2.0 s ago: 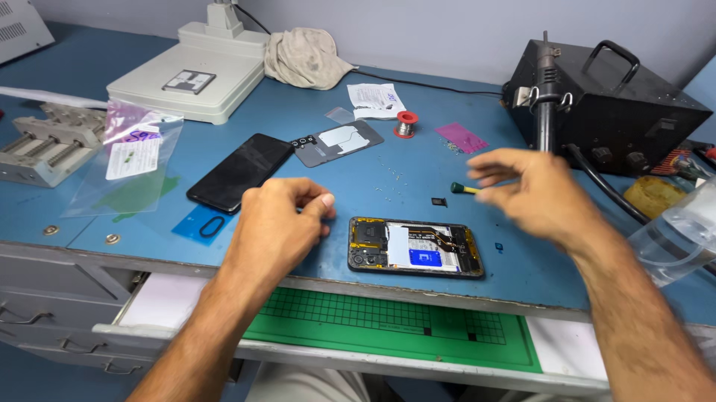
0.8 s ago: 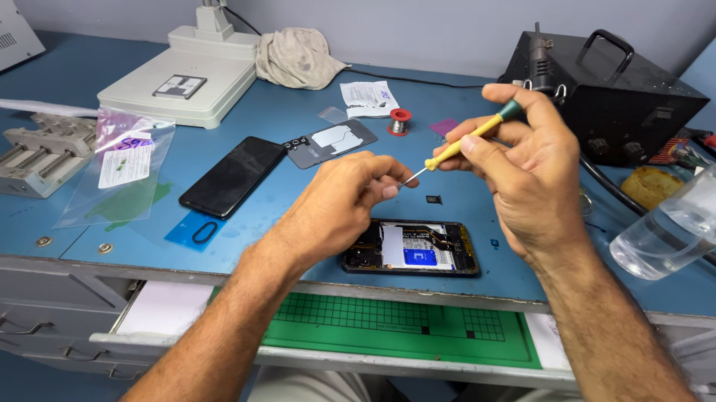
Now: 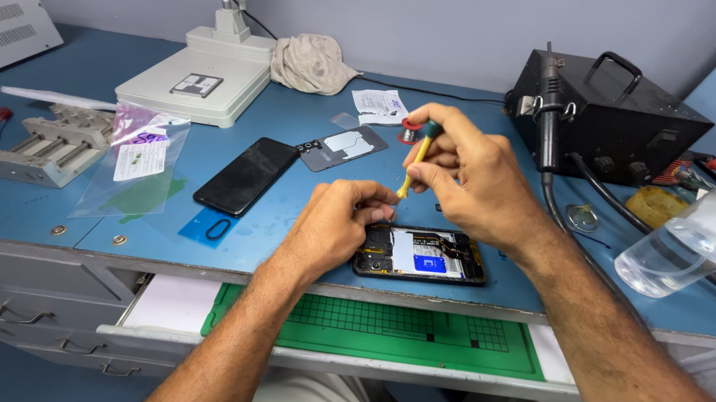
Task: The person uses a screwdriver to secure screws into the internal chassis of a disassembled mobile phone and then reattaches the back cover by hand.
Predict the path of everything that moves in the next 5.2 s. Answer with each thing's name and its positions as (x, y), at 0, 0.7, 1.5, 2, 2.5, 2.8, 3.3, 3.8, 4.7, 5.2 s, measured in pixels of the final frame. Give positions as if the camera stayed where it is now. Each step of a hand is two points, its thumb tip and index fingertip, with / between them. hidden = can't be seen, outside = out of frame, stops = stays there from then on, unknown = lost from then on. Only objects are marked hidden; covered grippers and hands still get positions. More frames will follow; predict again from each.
yellow screwdriver with green cap: (417, 163) (406, 178) (403, 184) (409, 186) (465, 158) (488, 164) (487, 163) (460, 171) (438, 181) (417, 196)
left hand: (387, 208)/(393, 199) (379, 217)/(388, 193) (384, 232)/(392, 194) (385, 231)/(394, 200) (378, 181)/(381, 167) (363, 188)/(382, 182) (351, 160)/(356, 154) (398, 214)/(413, 212) (398, 221)/(410, 217) (381, 230)/(398, 232)
right hand: (415, 165)/(410, 123) (403, 162)/(395, 127) (399, 170)/(386, 125) (403, 165)/(392, 120) (475, 137)/(482, 95) (498, 145)/(510, 106) (502, 142)/(512, 105) (475, 151)/(480, 112) (443, 168)/(440, 135) (421, 187)/(414, 155)

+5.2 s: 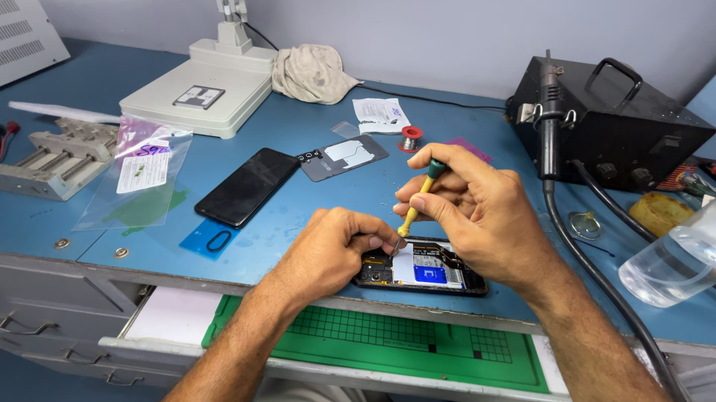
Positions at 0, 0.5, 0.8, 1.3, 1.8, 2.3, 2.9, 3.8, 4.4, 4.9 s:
yellow screwdriver with green cap: (416, 205) (407, 211) (404, 218) (409, 222) (441, 183) (467, 174) (444, 170) (437, 168) (378, 190) (369, 196)
left hand: (382, 240)/(399, 241) (370, 207)/(378, 188) (375, 205)/(376, 190) (378, 204)/(381, 190) (377, 210)/(394, 207) (366, 204)/(382, 188) (378, 216)/(399, 208) (381, 213)/(398, 211) (351, 229)/(362, 212) (349, 224)/(354, 209)
right hand: (420, 197)/(412, 165) (399, 208)/(388, 158) (397, 216)/(385, 163) (401, 218)/(389, 167) (446, 164)/(448, 117) (486, 156)/(496, 122) (457, 148)/(460, 107) (447, 154)/(449, 100) (379, 181)/(373, 147) (365, 196)/(359, 157)

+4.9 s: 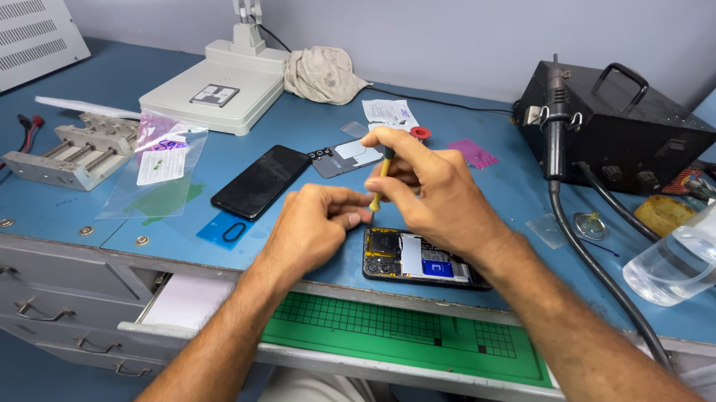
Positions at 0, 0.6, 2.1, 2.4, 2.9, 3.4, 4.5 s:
yellow screwdriver with green cap: (380, 183) (380, 186) (403, 160) (409, 157) (414, 157) (389, 183) (385, 183)
left hand: (360, 212)/(364, 198) (412, 170)/(406, 162) (365, 210)/(373, 200) (366, 211)/(381, 206) (375, 206)/(388, 201) (365, 220)/(372, 200) (408, 169)/(410, 160)
right hand: (377, 183)/(372, 146) (369, 175)/(363, 127) (401, 146)/(403, 98) (413, 143)/(417, 97) (418, 149)/(414, 97) (395, 174)/(374, 137) (375, 179)/(369, 131)

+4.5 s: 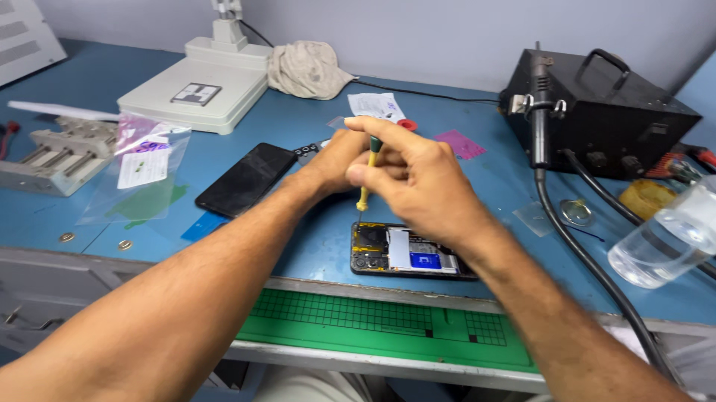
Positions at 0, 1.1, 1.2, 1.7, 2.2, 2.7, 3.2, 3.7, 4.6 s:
yellow screwdriver with green cap: (368, 179) (379, 174) (397, 157) (421, 153) (416, 155) (405, 155) (400, 157) (390, 164) (363, 180)
left hand: (394, 163)/(396, 155) (360, 156)/(375, 140) (346, 185)/(359, 166) (373, 202)/(371, 198) (374, 211)/(367, 204) (374, 216)/(365, 208) (373, 214)/(364, 209) (349, 207)/(367, 198) (321, 218)/(355, 203)
right hand: (358, 174)/(350, 126) (379, 170)/(365, 116) (400, 153)/(394, 95) (435, 144)/(436, 92) (425, 149)/(425, 94) (407, 148)/(405, 95) (393, 161)/(401, 94) (385, 167)/(389, 97) (351, 193)/(346, 131)

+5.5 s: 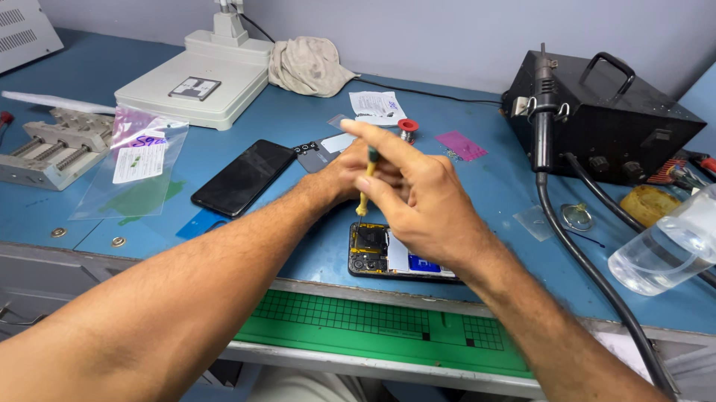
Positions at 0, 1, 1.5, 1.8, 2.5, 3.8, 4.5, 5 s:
yellow screwdriver with green cap: (366, 188) (368, 181) (395, 156) (399, 160) (391, 175) (370, 214) (369, 219) (373, 212)
left hand: (405, 163)/(409, 162) (345, 204)/(350, 181) (347, 211)/(354, 189) (350, 217)/(358, 194) (360, 233)/(366, 181) (375, 190)/(377, 176) (394, 208)/(400, 195) (372, 178)/(357, 147)
right hand: (360, 180)/(346, 124) (359, 179)/(348, 116) (399, 144)/(404, 91) (400, 147)/(406, 93) (388, 167)/(383, 132) (357, 206)/(342, 152) (357, 210)/(345, 148) (358, 208)/(354, 145)

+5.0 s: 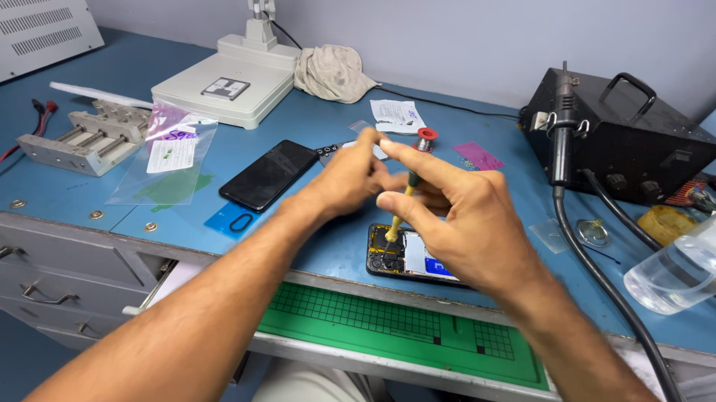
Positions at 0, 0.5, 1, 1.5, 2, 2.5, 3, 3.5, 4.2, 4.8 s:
yellow screwdriver with green cap: (402, 209) (435, 169) (454, 159) (445, 162) (419, 183) (389, 206) (382, 214) (401, 196) (421, 175) (410, 189)
left hand: (396, 179)/(382, 148) (363, 184)/(368, 165) (382, 202)/(389, 177) (386, 208)/(395, 183) (375, 237)/(390, 200) (354, 251)/(378, 199) (355, 254)/(374, 209) (361, 258)/(383, 211) (374, 239)/(367, 232) (370, 236)/(380, 234)
right hand: (388, 204)/(387, 144) (437, 158)/(446, 105) (464, 145)/(476, 103) (454, 154)/(463, 100) (421, 177)/(419, 136) (390, 204)/(375, 163) (382, 217)/(358, 164) (405, 195)/(394, 141) (426, 170)/(421, 115) (412, 187)/(407, 134)

